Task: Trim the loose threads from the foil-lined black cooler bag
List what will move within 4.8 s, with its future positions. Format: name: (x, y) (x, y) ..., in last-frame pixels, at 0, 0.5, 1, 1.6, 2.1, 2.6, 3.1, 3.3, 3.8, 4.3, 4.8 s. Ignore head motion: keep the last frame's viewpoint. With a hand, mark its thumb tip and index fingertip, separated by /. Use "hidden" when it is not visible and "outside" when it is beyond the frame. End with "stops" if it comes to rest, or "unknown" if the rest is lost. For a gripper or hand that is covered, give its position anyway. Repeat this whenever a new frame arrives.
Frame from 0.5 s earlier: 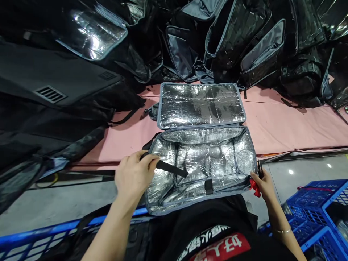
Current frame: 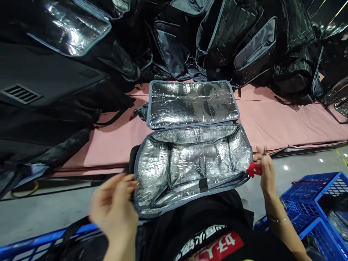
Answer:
red-handled thread snips: (258, 167) (229, 170) (212, 181) (209, 181) (210, 181) (215, 186) (215, 183) (209, 176) (256, 180) (240, 162) (240, 169)
left hand: (127, 182)/(121, 175) (210, 187)/(204, 177) (206, 188)/(202, 180) (205, 188)/(203, 180) (204, 187)/(203, 180) (202, 179)/(201, 184) (205, 187)/(205, 183) (205, 187)/(206, 179) (219, 198)/(220, 187) (222, 179)/(218, 183) (221, 177)/(217, 179)
right hand: (263, 157)/(256, 149) (227, 169)/(224, 163) (213, 184)/(210, 179) (214, 181)/(210, 179) (204, 185)/(205, 180) (208, 189)/(209, 188) (210, 181)/(208, 182) (208, 179)/(207, 175) (255, 178)/(250, 173) (236, 162)/(237, 163) (237, 163)/(237, 160)

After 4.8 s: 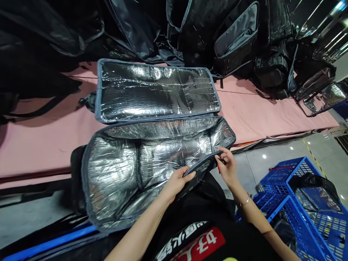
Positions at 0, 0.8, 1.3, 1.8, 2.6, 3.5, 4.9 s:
red-handled thread snips: (220, 162) (228, 186) (220, 196) (223, 196) (224, 191) (228, 189) (223, 189)
left hand: (199, 173)/(195, 176) (200, 188)/(198, 183) (201, 204)/(206, 198) (195, 197)/(199, 194) (202, 191)/(202, 192) (205, 183)/(208, 182) (166, 165)/(163, 167)
right hand: (217, 157)/(217, 154) (218, 184)/(216, 185) (211, 190)/(214, 187) (213, 194)/(218, 193) (212, 189)/(215, 185) (220, 187)/(223, 181) (219, 192)/(220, 191)

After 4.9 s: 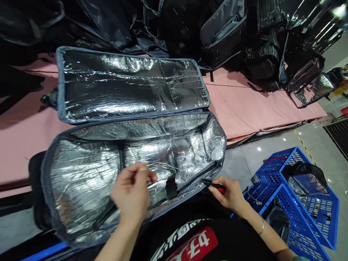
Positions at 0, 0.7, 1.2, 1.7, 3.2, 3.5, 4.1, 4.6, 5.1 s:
red-handled thread snips: (215, 186) (214, 186) (217, 181) (216, 183) (209, 188) stops
left hand: (150, 167)/(147, 168) (189, 187)/(191, 183) (193, 196)/(194, 191) (191, 191)/(192, 197) (195, 190)/(195, 190) (196, 190)/(196, 191) (195, 190)/(195, 193) (193, 187)/(194, 186) (193, 183)/(192, 189)
right hand: (211, 189)/(213, 187) (210, 190)/(212, 186) (211, 184)/(212, 179) (212, 183)/(211, 179) (209, 193)/(207, 186) (209, 193)/(206, 186) (207, 194)/(206, 188) (205, 189)/(206, 185) (208, 194)/(208, 189)

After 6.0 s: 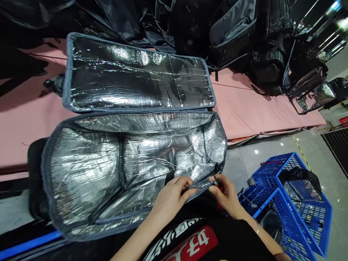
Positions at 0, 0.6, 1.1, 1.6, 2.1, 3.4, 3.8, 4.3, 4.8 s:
red-handled thread snips: (219, 184) (217, 185) (217, 181) (212, 180) (213, 179) (217, 181) (210, 181) stops
left hand: (195, 188)/(192, 188) (195, 189)/(193, 185) (192, 189)/(194, 193) (193, 191)/(193, 197) (200, 183)/(201, 176) (195, 182)/(194, 186) (195, 183)/(195, 187) (169, 171)/(164, 164) (190, 192)/(191, 194)
right hand: (212, 186)/(211, 182) (210, 183)/(213, 183) (212, 181)/(212, 179) (207, 177)/(211, 177) (207, 176)/(212, 175) (212, 185)/(214, 180) (207, 185)/(211, 181) stops

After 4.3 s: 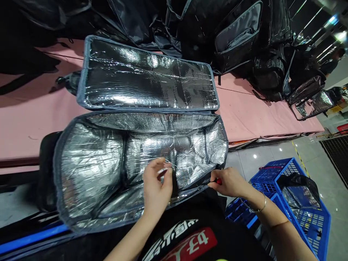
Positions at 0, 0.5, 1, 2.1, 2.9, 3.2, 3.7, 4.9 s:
red-handled thread snips: (214, 181) (214, 182) (211, 185) (212, 183) (212, 183) (212, 183) (212, 182) (221, 173)
left hand: (173, 169)/(169, 162) (192, 191)/(193, 193) (191, 190)/(189, 201) (192, 181)/(197, 181) (194, 182)/(197, 183) (195, 179)/(196, 183) (191, 177)/(191, 182) (197, 195)/(199, 180)
right hand: (211, 185)/(213, 183) (211, 185)/(212, 182) (206, 188)/(210, 186) (210, 185)/(214, 184) (211, 185)/(214, 184) (211, 185)/(215, 184) (209, 185)/(213, 183) (218, 176)/(217, 169)

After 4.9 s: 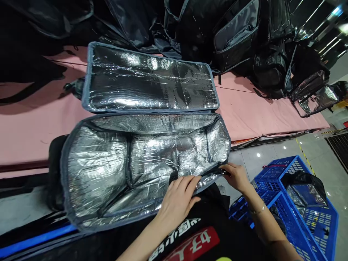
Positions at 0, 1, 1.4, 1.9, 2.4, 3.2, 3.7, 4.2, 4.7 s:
red-handled thread snips: (223, 172) (213, 147) (214, 149) (212, 147) (210, 142) (210, 175) (209, 177) stops
left hand: (199, 193)/(201, 179) (169, 164)/(172, 163) (147, 201)/(151, 191) (177, 183)/(178, 171) (191, 164)/(191, 161) (193, 166)/(190, 170) (193, 167)/(190, 171) stops
right hand: (220, 175)/(219, 168) (210, 147)/(213, 151) (211, 150)/(215, 154) (211, 149)/(215, 152) (209, 143)/(211, 145) (207, 176)/(207, 173) (206, 178)/(206, 174) (206, 178)/(205, 174) (203, 177)/(203, 176)

